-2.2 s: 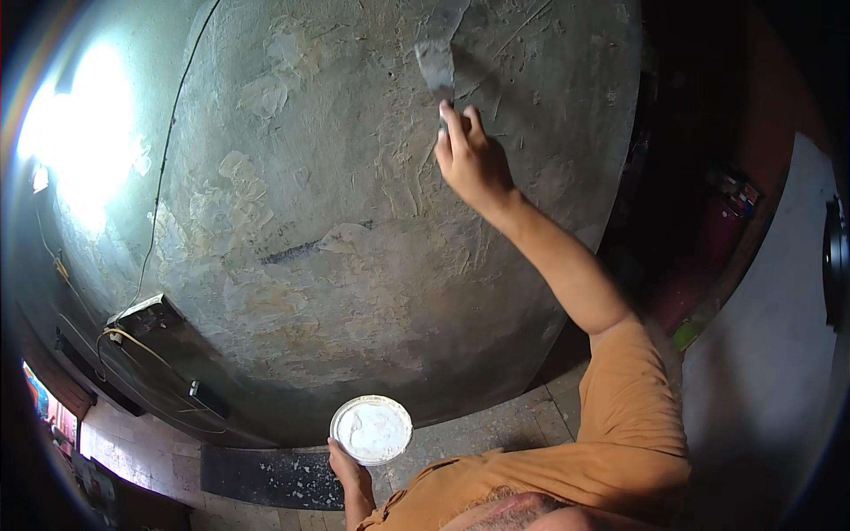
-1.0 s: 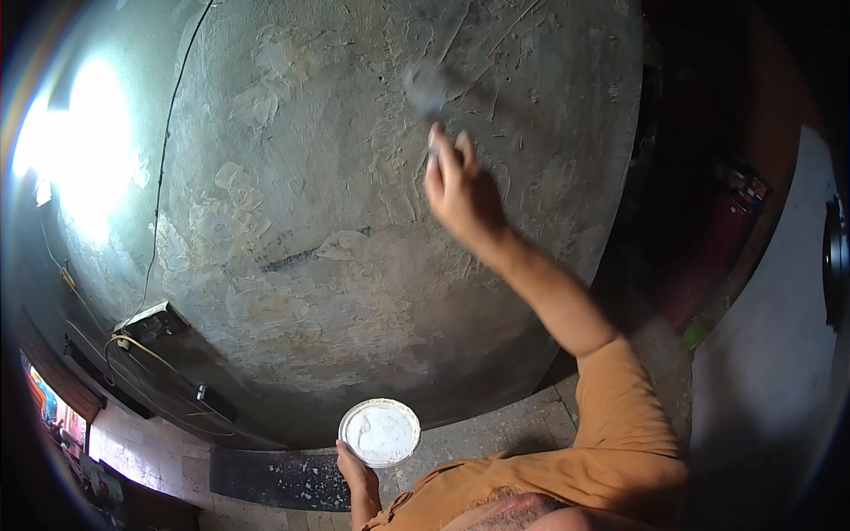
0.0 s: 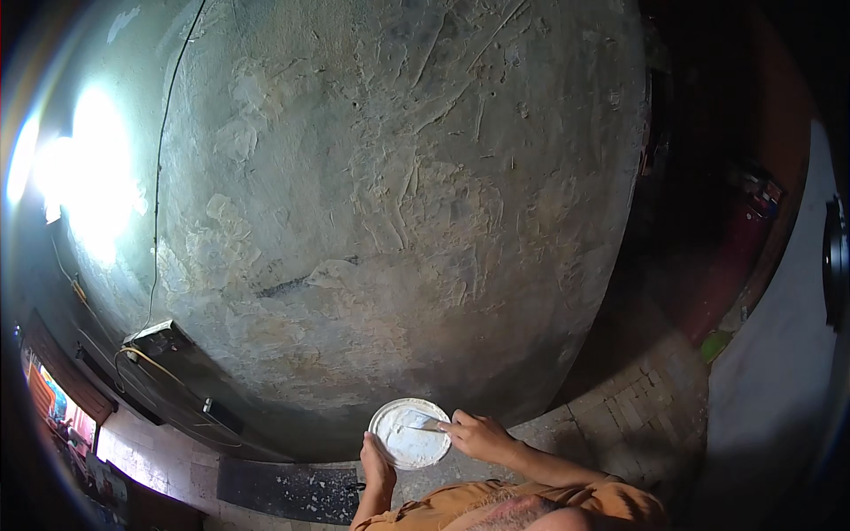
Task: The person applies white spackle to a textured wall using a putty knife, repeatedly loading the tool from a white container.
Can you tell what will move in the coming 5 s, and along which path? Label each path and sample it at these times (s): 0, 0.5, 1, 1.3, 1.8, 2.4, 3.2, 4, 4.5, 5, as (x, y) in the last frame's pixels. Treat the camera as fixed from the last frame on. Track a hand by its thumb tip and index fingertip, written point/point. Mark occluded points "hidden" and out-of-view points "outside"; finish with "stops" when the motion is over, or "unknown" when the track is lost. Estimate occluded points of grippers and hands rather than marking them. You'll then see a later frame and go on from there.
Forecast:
putty knife: (428, 425) (437, 435) (526, 129) (531, 36) outside outside outside outside outside outside
white spackle container: (409, 434) (411, 432) (411, 426) (410, 420) (408, 423) (405, 424) hidden (400, 429) (393, 428) (383, 435)
right hand: (451, 438)/(441, 428) (463, 436)/(453, 429) (573, 170)/(554, 180) (568, 55)/(552, 61) outside outside outside outside outside (580, 7)/outside

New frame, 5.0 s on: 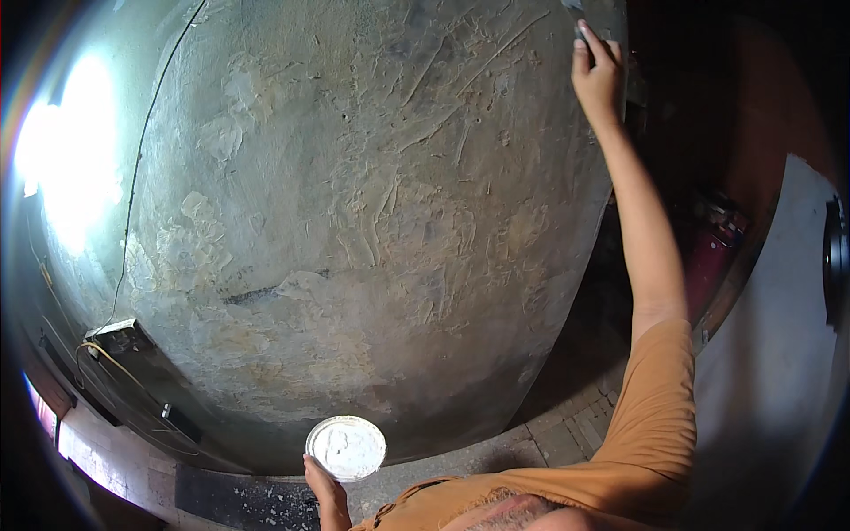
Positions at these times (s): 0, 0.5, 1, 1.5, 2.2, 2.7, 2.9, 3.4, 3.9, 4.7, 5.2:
putty knife: (576, 17) (444, 21) (408, 26) (361, 97) (406, 3) (399, 2) (396, 2) (390, 2) (331, 370) (395, 451) (396, 457)
white spackle container: (345, 449) (338, 453) (330, 462) (331, 464) (327, 467) (317, 471) (316, 472) (316, 473) (322, 476) (352, 465) (357, 465)
left hand: (305, 453)/(319, 445) (296, 457)/(311, 449) (288, 467)/(303, 459) (289, 469)/(305, 461) (285, 475)/(302, 466) (279, 479)/(293, 470) (279, 480)/(293, 471) (278, 479)/(293, 471) (284, 485)/(300, 476) (310, 465)/(326, 461) (314, 463)/(331, 461)
right hand: (576, 42)/(573, 24) (432, 54)/(451, 31) (393, 57)/(418, 33) (351, 145)/(366, 107) (396, 5)/outside outside outside (383, 12)/outside (350, 403)/(345, 383) (407, 464)/(401, 465) (410, 467)/(403, 466)

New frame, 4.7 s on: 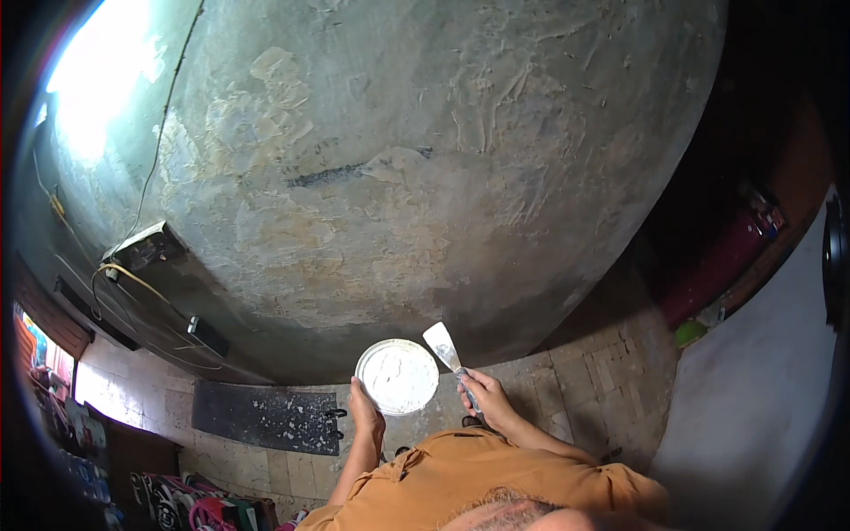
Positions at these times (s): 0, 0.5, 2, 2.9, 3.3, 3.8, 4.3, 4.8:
putty knife: (453, 362) (453, 369) (436, 386) (455, 374) (419, 393) (403, 397) (426, 391) (429, 386)
right hand: (464, 377)/(457, 379) (468, 381)/(458, 380) (447, 393)/(444, 384) (467, 381)/(464, 371) (443, 397)/(430, 384) (427, 409)/(415, 393) (437, 395)/(432, 386) (447, 390)/(439, 394)

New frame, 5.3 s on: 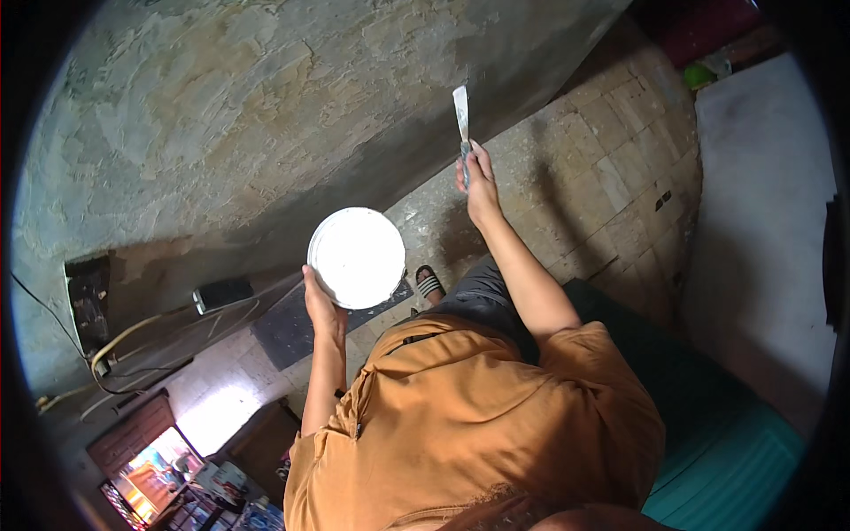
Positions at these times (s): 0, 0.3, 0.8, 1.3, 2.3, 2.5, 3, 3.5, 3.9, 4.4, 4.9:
putty knife: (465, 134) (432, 103) (418, 102) (390, 119) (491, 202) (505, 198) (503, 196) (480, 194) (478, 192) (476, 196) (472, 187)
white spackle container: (356, 258) (327, 278) (329, 285) (331, 292) (382, 265) (407, 249) (437, 208) (459, 191) stops
left hand: (306, 267)/(325, 256) (281, 291)/(298, 277) unknown
right hand: (468, 154)/(465, 142) (414, 132)/(428, 116) (397, 125)/(415, 109) (375, 142)/(394, 122) (492, 212)/(490, 211) (513, 211)/(511, 210) (518, 204)/(515, 203) (493, 198)/(495, 199) (491, 194)/(493, 194) (486, 197)/(488, 197) (485, 192)/(483, 193)

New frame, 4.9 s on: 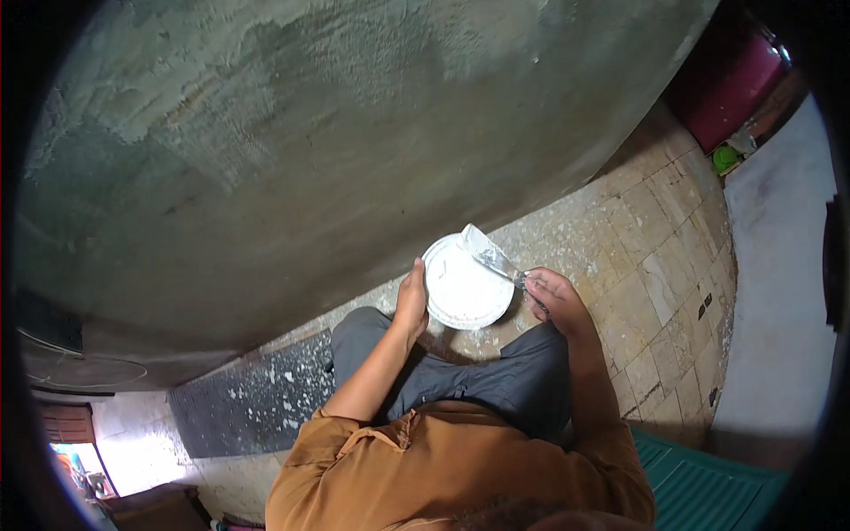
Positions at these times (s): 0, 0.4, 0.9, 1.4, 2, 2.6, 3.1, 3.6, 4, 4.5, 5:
putty knife: (506, 269) (550, 116) (529, 18) (517, 11) (515, 52) (530, 33) (545, 47) (551, 67) (568, 71) (555, 28) (558, 19)
white spackle container: (466, 281) (449, 287) (442, 289) (446, 288) (443, 289) (440, 289) (444, 289) stops
left hand: (419, 261)/(437, 261) (406, 273)/(424, 273) (401, 277)/(419, 277) (405, 275)/(422, 274) (404, 275)/(420, 275) (402, 275)/(419, 274) (404, 275)/(421, 273) stops
right hand: (529, 281)/(523, 282) (563, 153)/(546, 139) (519, 69)/(535, 36) (496, 62)/(519, 30) (500, 95)/(521, 61) (519, 86)/(541, 52) (529, 88)/(549, 57) (531, 105)/(551, 74) (558, 111)/(575, 83) (573, 45)/(557, 63) (581, 42)/(564, 58)

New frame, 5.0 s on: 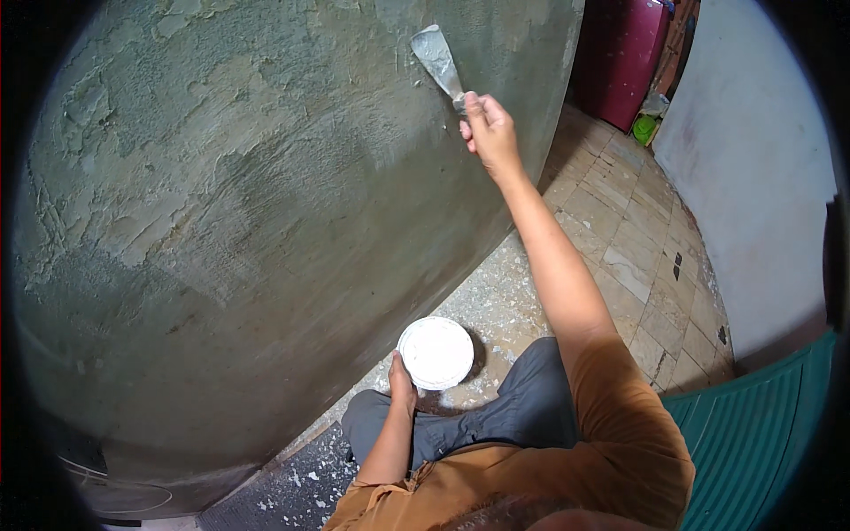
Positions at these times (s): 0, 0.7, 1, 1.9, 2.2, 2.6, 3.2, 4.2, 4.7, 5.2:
putty knife: (450, 84) (473, 132) (431, 105) (474, 300) (486, 330) (475, 331) (463, 357) (495, 128) (423, 56) (405, 55)
right hand: (475, 97)/(465, 116) (486, 145)/(478, 161) (452, 124)/(446, 141) (498, 301)/(500, 295) (503, 327)/(506, 322) (489, 328)/(493, 323) (476, 356)/(478, 350) (503, 159)/(500, 143) (433, 106)/(436, 70) (396, 113)/(408, 72)

